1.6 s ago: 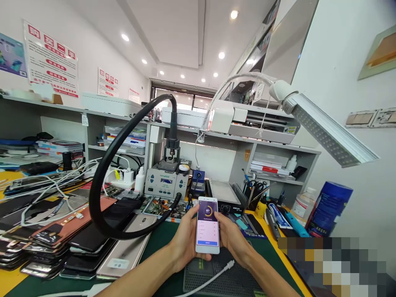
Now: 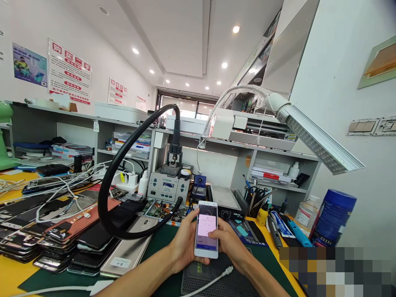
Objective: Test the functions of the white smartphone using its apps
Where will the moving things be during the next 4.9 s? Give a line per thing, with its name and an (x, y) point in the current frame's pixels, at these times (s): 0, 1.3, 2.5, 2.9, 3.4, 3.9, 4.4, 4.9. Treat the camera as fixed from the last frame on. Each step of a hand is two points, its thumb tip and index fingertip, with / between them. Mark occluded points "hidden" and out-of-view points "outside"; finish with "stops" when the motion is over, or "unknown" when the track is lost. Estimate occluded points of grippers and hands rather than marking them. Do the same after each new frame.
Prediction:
left hand: (199, 208)/(216, 224) (200, 208)/(217, 225) (204, 213)/(215, 227) (207, 220)/(215, 233) (198, 208)/(217, 226) (200, 209)/(218, 230) (204, 217)/(218, 232) (204, 229)/(217, 232)
right hand: (210, 235)/(203, 220) (212, 216)/(204, 219) (216, 213)/(202, 217) (215, 213)/(202, 218) (211, 238)/(204, 223) (210, 238)/(205, 226) (210, 227)/(207, 224) (212, 226)/(205, 220)

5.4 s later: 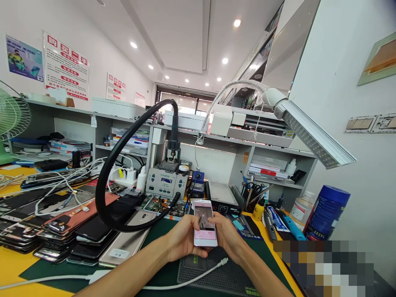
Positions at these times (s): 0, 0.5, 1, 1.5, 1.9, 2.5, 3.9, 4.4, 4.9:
left hand: (201, 229)/(213, 229) (201, 229)/(214, 230) (200, 229)/(213, 228) (201, 231)/(212, 230) (201, 227)/(212, 228) (203, 213)/(214, 224) (202, 213)/(212, 222) (202, 213)/(212, 221) (201, 209)/(212, 220)
right hand: (209, 219)/(203, 215) (212, 232)/(203, 215) (211, 230)/(202, 215) (210, 227)/(201, 215) (209, 225)/(202, 215) (208, 215)/(203, 216) (208, 214)/(205, 216) (208, 222)/(203, 214) (208, 215)/(203, 214)

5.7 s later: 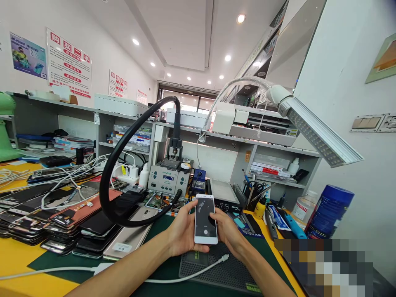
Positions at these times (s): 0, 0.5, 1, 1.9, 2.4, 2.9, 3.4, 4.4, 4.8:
left hand: (198, 200)/(213, 217) (202, 204)/(213, 214) (203, 205)/(213, 214) (203, 202)/(213, 212) (198, 199)/(212, 211) (195, 197)/(211, 212) (199, 200)/(214, 214) (201, 207)/(212, 213) (205, 218)/(212, 216)
right hand: (210, 212)/(204, 209) (211, 220)/(204, 206) (206, 228)/(203, 206) (205, 227)/(205, 203) (216, 230)/(204, 206) (212, 232)/(202, 206) (213, 235)/(203, 209) (214, 236)/(203, 208) (210, 228)/(203, 210)

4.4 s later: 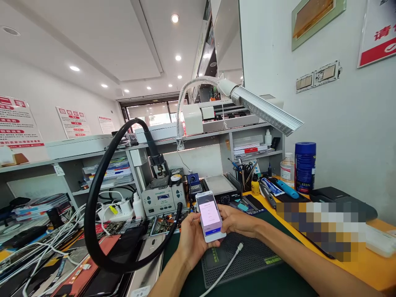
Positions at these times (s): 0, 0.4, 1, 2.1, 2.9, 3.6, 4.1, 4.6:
left hand: (203, 212)/(215, 212) (210, 221)/(216, 215) (210, 220)/(215, 215) (206, 212)/(215, 215) (206, 212)/(216, 215) (206, 213)/(215, 214) (208, 217)/(215, 214) (205, 211)/(215, 212)
right hand: (223, 233)/(205, 212) (217, 228)/(206, 213) (219, 228)/(206, 214) (213, 204)/(205, 216) (213, 206)/(207, 217) (214, 207)/(206, 216) (213, 209)/(206, 213) (212, 211)/(206, 211)

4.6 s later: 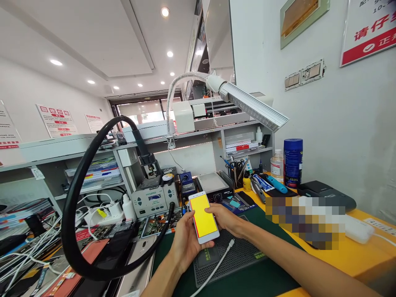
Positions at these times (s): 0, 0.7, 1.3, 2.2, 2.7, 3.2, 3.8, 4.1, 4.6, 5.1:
right hand: (204, 209)/(198, 210) (206, 201)/(197, 214) (199, 211)/(197, 213) (205, 202)/(197, 214) (204, 207)/(199, 212) (204, 206)/(198, 211) (206, 200)/(196, 211) (206, 202)/(197, 213) (205, 206)/(202, 213) (204, 210)/(199, 211)

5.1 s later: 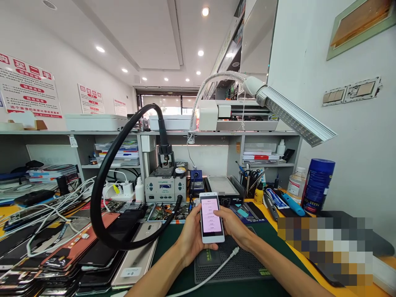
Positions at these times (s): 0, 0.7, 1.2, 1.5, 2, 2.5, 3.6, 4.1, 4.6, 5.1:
left hand: (203, 204)/(217, 211) (203, 204)/(217, 211) (203, 204)/(217, 212) (204, 205)/(217, 212) (212, 219)/(216, 215) (211, 221)/(216, 215) (212, 224)/(216, 215) (206, 208)/(218, 214) stops
right hand: (213, 211)/(207, 211) (215, 205)/(207, 212) stops

